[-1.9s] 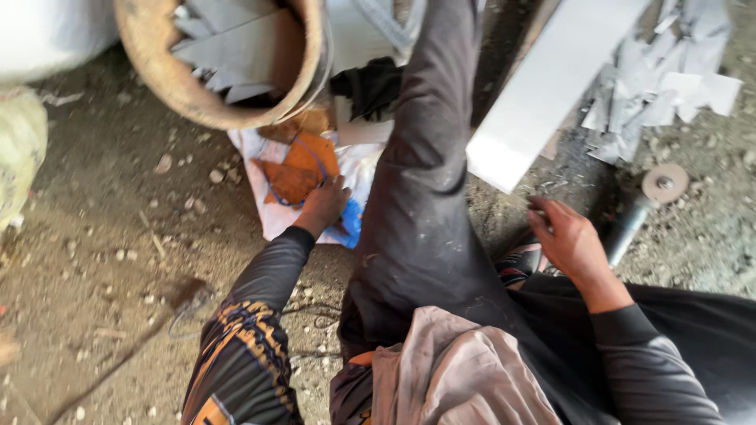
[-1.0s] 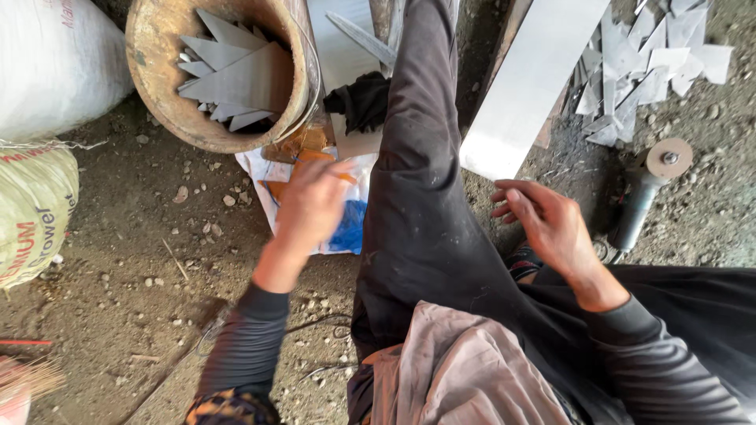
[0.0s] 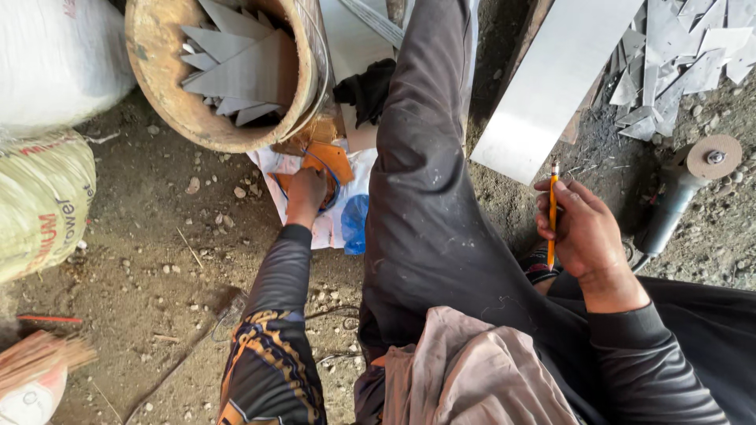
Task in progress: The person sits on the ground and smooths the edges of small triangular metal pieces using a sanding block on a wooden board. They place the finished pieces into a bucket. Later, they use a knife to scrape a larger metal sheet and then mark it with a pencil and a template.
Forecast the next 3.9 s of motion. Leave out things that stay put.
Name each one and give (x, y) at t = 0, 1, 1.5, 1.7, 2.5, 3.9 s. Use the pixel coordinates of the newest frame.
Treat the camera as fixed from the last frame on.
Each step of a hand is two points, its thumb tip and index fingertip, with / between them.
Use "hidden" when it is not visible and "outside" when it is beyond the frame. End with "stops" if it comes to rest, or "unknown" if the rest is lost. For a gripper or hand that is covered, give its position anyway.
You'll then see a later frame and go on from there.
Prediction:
yellow pencil: (552, 217) (534, 222) (553, 231) (548, 212) (522, 218) (566, 215)
orange triangular template: (331, 161) (331, 161) (331, 161) (352, 160) (355, 147) (680, 157)
long silver metal sheet: (555, 80) (555, 80) (555, 80) (555, 80) (555, 80) (567, 33)
dark-framed safety glasses: (327, 189) (346, 208) (367, 201) (367, 201) (367, 201) hidden
left hand: (325, 170)/(316, 177) (380, 231)/(378, 226) (340, 165)/(307, 142) (337, 156)/(318, 137) (316, 144)/(316, 143) (471, 128)/(461, 127)
right hand: (563, 184)/(542, 188) (535, 192)/(520, 197) (552, 197)/(536, 200) (549, 205)/(532, 207) (522, 228)/(519, 229) (561, 187)/(557, 180)

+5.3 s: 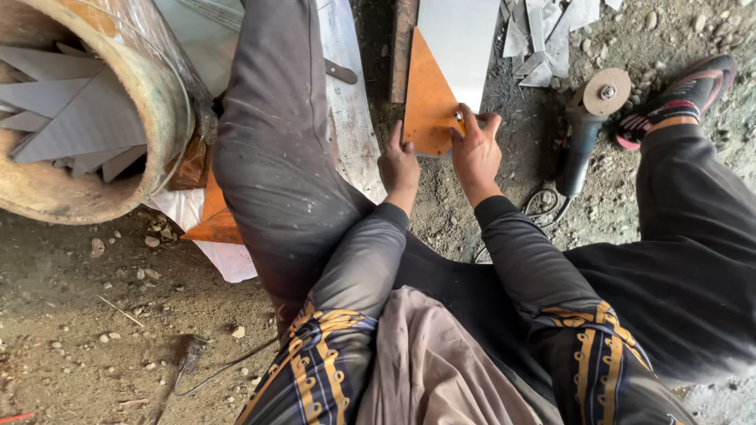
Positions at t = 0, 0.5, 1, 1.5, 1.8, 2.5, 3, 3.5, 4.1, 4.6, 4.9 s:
long silver metal sheet: (456, 41) (453, 36) (455, 27) (455, 25) (455, 35) stops

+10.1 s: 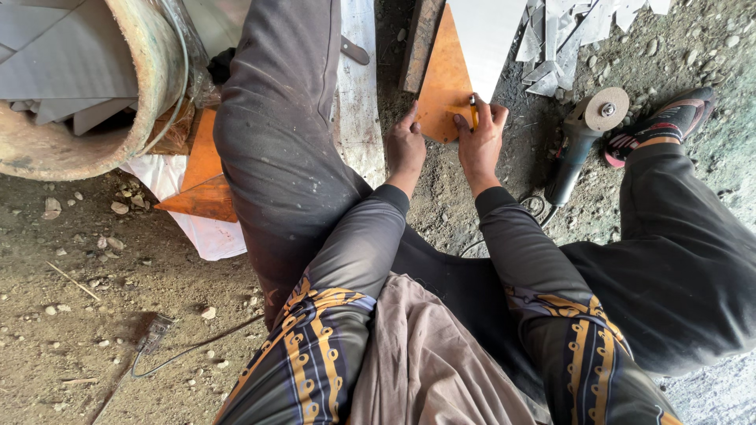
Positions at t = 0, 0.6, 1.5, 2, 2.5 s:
left hand: (417, 123)/(415, 104) (418, 124)/(415, 104) (419, 123)/(416, 103) (442, 103)/(440, 55) (436, 78)/(439, 49)

